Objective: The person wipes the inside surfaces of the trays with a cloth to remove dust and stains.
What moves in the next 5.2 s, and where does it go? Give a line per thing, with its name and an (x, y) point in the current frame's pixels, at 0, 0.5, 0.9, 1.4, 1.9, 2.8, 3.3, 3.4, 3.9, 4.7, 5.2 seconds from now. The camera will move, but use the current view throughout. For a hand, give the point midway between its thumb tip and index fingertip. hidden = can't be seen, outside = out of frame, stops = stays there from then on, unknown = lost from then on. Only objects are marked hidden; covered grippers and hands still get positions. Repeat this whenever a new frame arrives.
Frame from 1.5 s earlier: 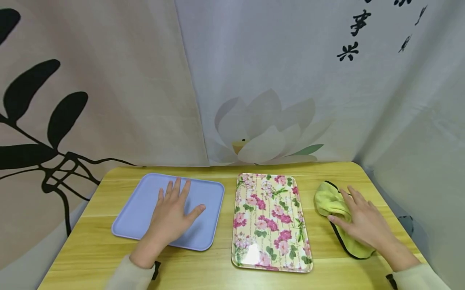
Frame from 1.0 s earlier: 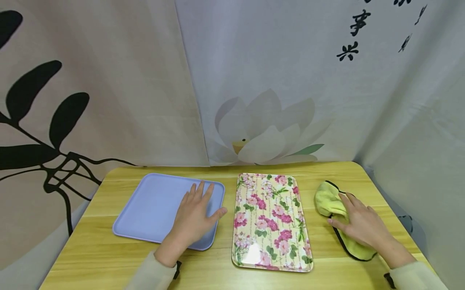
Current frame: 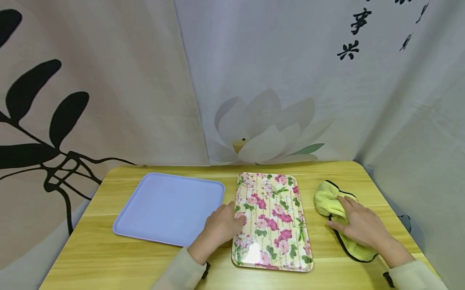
yellow cloth with black trim: (342, 217) (342, 217) (342, 218) (341, 214) (344, 218) (341, 200) (330, 199) (328, 197) (305, 188) (293, 187) (286, 184)
left hand: (234, 207) (233, 216) (232, 215) (239, 215) (240, 217) (240, 214) stops
right hand: (328, 209) (328, 210) (330, 210) (329, 206) (334, 209) (334, 189) (325, 188) (324, 187) (303, 182) (288, 182) (280, 177)

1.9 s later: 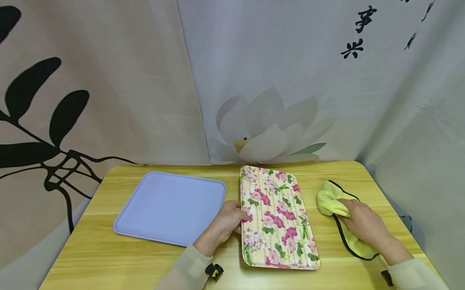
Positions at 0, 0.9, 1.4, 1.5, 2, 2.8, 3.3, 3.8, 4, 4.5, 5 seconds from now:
yellow cloth with black trim: (344, 217) (342, 200) (335, 198) (333, 197) (311, 186) (299, 185) (293, 181) (278, 178) (272, 177) (264, 176) (263, 182)
right hand: (334, 208) (335, 189) (329, 188) (328, 187) (309, 180) (293, 180) (286, 175) (271, 173) (266, 174) (252, 176) (254, 186)

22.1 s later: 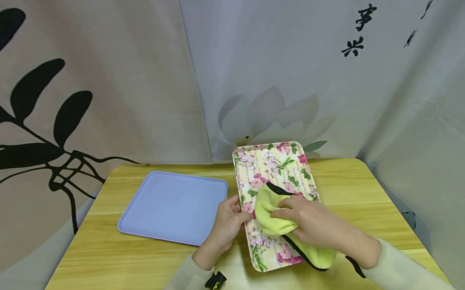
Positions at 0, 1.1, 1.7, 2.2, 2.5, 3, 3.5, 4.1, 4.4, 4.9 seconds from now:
yellow cloth with black trim: (288, 223) (310, 241) (302, 211) (295, 189) (293, 178) (298, 167) (304, 169) (311, 186) (316, 197) (326, 222)
right hand: (278, 219) (300, 235) (291, 205) (284, 180) (281, 170) (286, 158) (293, 160) (300, 178) (304, 189) (313, 213)

